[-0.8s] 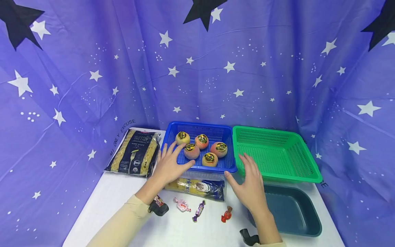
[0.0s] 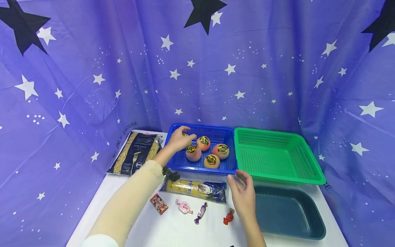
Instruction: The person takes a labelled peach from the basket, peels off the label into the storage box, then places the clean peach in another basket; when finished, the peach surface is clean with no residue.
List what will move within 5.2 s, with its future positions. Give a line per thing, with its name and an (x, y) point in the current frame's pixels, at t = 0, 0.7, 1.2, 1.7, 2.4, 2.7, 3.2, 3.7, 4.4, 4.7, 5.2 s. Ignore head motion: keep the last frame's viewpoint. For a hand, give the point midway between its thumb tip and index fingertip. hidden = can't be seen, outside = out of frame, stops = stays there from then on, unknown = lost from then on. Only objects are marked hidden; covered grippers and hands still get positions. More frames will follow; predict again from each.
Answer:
yellow peach: (186, 138) (185, 142) (186, 142) (186, 142) (186, 139) (189, 136) (193, 132) (194, 146) (198, 182) (195, 184) (196, 186)
black and gold label: hidden hidden hidden hidden (186, 134) (189, 130) (192, 129) (192, 144) (199, 182) (197, 185) (200, 188)
left hand: (202, 131) (197, 133) (197, 135) (196, 138) (196, 138) (199, 133) (204, 129) (206, 144) (209, 181) (207, 183) (208, 186)
right hand: (242, 173) (243, 173) (242, 172) (241, 169) (240, 169) (240, 170) (241, 170) (241, 170) (241, 170) (243, 173) (221, 183)

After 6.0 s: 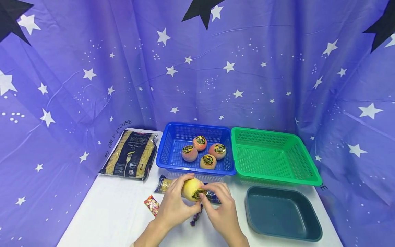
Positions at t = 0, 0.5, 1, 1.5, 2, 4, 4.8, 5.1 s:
yellow peach: (193, 189) (189, 190) (186, 192) (186, 193) (190, 195) (235, 224) (264, 174) (262, 166)
black and gold label: (199, 195) (212, 197) (251, 202) (262, 215) (267, 216) stops
left hand: (206, 190) (203, 190) (200, 191) (200, 192) (202, 194) (242, 216) (270, 166) (269, 160)
right hand: (210, 192) (226, 197) (262, 198) (272, 210) (276, 212) (324, 174) stops

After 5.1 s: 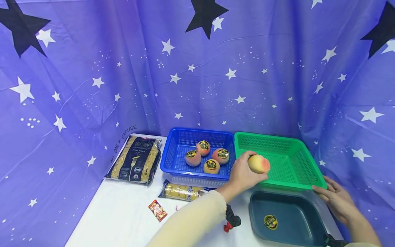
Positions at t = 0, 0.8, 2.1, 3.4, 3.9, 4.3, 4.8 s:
yellow peach: (259, 165) (283, 159) stops
pink peach: (193, 158) (193, 158) (193, 158) (194, 158) (193, 158) (193, 157) (202, 152)
black and gold label: (191, 154) (191, 154) (191, 154) hidden hidden hidden (201, 147)
left hand: (271, 164) (270, 170) (229, 146) (208, 153) (206, 158) (206, 155) (215, 150)
right hand: (328, 181) (328, 180) (275, 169) (245, 177) stops

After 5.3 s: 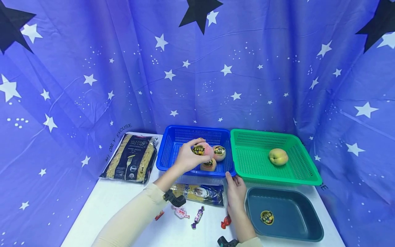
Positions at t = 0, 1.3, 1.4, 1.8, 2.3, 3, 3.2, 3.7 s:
pink peach: (203, 152) (196, 191) (196, 191) (194, 191) (196, 191) (194, 193) (192, 194) (192, 197)
black and gold label: (198, 150) (195, 193) (195, 194) (196, 195) (200, 196) (214, 200) (228, 200) (257, 201)
left hand: (217, 149) (209, 190) (208, 191) (208, 191) (208, 191) (206, 193) (205, 194) (204, 197)
right hand: (239, 172) (241, 173) (241, 175) (211, 189) (209, 192) (226, 199) (241, 197) (269, 199)

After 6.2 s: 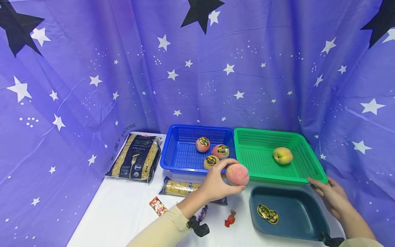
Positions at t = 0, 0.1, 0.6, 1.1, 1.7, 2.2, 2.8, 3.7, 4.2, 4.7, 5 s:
pink peach: (237, 175) (241, 172) (256, 159) (258, 162) (263, 164) stops
left hand: (251, 175) (254, 172) (266, 159) (269, 157) (258, 160) (243, 150) (214, 139) (210, 141) (212, 144) (213, 143) (217, 141)
right hand: (323, 175) (323, 175) (323, 175) (323, 176) (326, 178) (310, 181) (258, 178) (242, 171) stops

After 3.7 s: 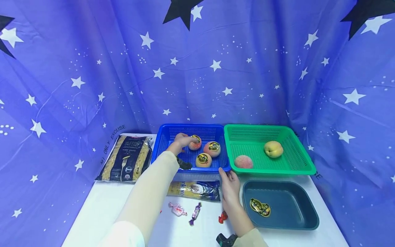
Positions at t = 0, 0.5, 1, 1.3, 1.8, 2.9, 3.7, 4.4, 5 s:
red-orange peach: (194, 143) (195, 142) (195, 142) (196, 140) (197, 151) (192, 187) (192, 192) stops
black and gold label: (196, 139) (196, 138) (197, 138) (198, 136) (198, 147) (194, 189) (198, 194) (199, 196) (202, 199)
left hand: (201, 139) (203, 141) (204, 141) (207, 139) (206, 147) (203, 187) (206, 191) stops
right hand: (233, 167) (233, 167) (233, 168) (233, 168) (233, 168) (234, 169) (208, 188) (207, 194) (217, 197)

